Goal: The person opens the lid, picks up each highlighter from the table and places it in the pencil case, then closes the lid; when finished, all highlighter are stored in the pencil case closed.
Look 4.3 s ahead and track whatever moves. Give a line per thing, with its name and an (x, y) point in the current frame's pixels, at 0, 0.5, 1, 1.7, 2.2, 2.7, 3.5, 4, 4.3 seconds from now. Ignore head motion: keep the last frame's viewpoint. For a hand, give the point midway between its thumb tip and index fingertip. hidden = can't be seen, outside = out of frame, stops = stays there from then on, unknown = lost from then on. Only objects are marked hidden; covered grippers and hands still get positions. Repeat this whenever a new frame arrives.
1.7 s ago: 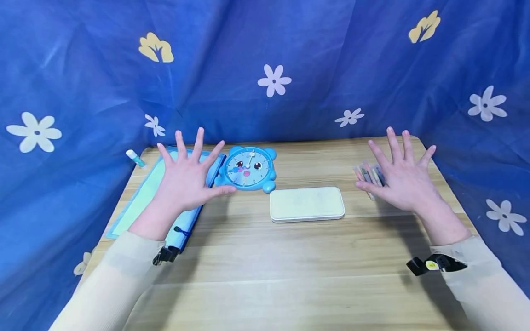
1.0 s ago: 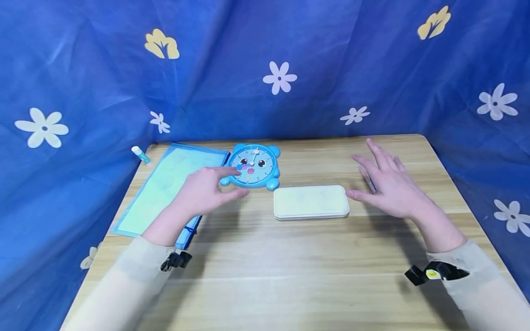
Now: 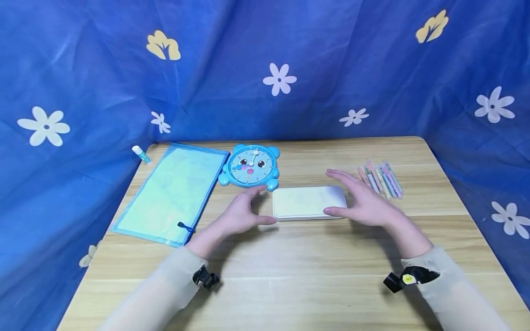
left hand: (257, 203) (262, 204) (265, 206) stops
right hand: (313, 191) (305, 196) (298, 201) (296, 204) (296, 202) (301, 197) (325, 181) (328, 173) (327, 169)

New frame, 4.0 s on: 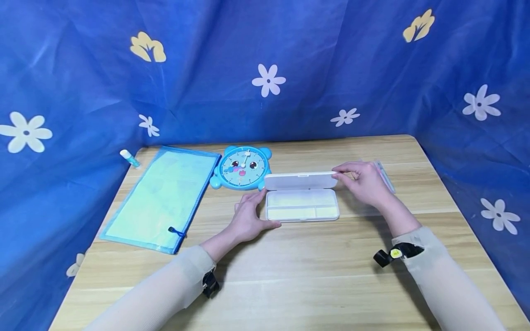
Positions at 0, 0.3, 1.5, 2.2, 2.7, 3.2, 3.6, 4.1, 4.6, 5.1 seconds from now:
right hand: (320, 174) (318, 169) (315, 161) (315, 161) (316, 162) (315, 163) (314, 163) (314, 163) (315, 163) (318, 163)

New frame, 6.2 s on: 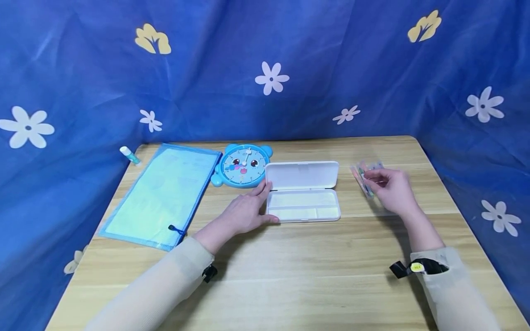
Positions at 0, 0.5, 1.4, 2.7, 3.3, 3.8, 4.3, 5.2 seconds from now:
pink highlighter: (359, 180) (358, 181) (358, 178) (320, 178) (300, 198) (301, 203) stops
right hand: (352, 179) (351, 189) (353, 184) (316, 183) (298, 198) (294, 202) (294, 203) (321, 186)

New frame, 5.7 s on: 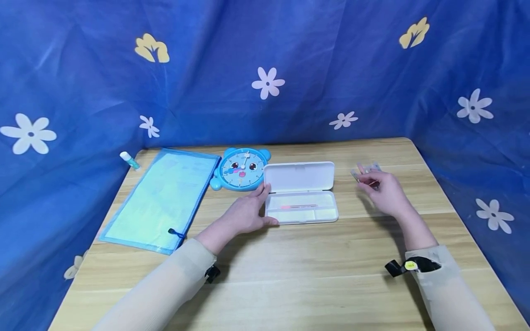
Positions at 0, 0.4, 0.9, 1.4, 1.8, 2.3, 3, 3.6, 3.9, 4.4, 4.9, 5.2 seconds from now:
green highlighter: (358, 178) (362, 183) (362, 184) (363, 180) (360, 169) (341, 168) (309, 185) (298, 200) stops
right hand: (346, 182) (354, 187) (351, 189) (354, 182) (352, 174) (335, 171) (303, 187) (292, 199) (289, 201) (289, 202) (302, 195) (321, 187)

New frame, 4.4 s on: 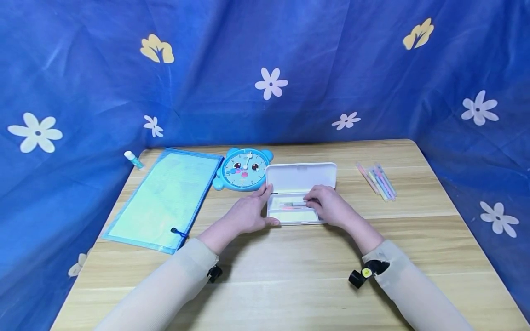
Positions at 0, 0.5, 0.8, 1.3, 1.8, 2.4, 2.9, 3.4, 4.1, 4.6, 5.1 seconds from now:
orange highlighter: (368, 177) (368, 177) (368, 177) (368, 177) (367, 179) (368, 179) (365, 180) (364, 172) (340, 164) (310, 184) (299, 193)
right hand: (291, 202) (304, 195) (323, 188) (357, 187) (366, 192) (362, 193) (357, 188) (364, 179) (339, 170) (307, 186) (298, 194)

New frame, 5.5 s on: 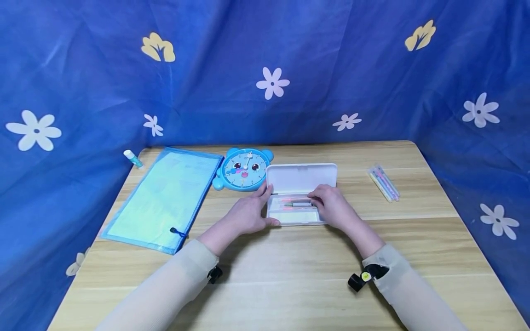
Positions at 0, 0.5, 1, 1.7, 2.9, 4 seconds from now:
yellow highlighter: (380, 187) (380, 187) (380, 187) (380, 187) (378, 191) (349, 166)
right hand: (296, 199) (296, 200) (305, 197) (359, 185) (376, 197) (346, 173)

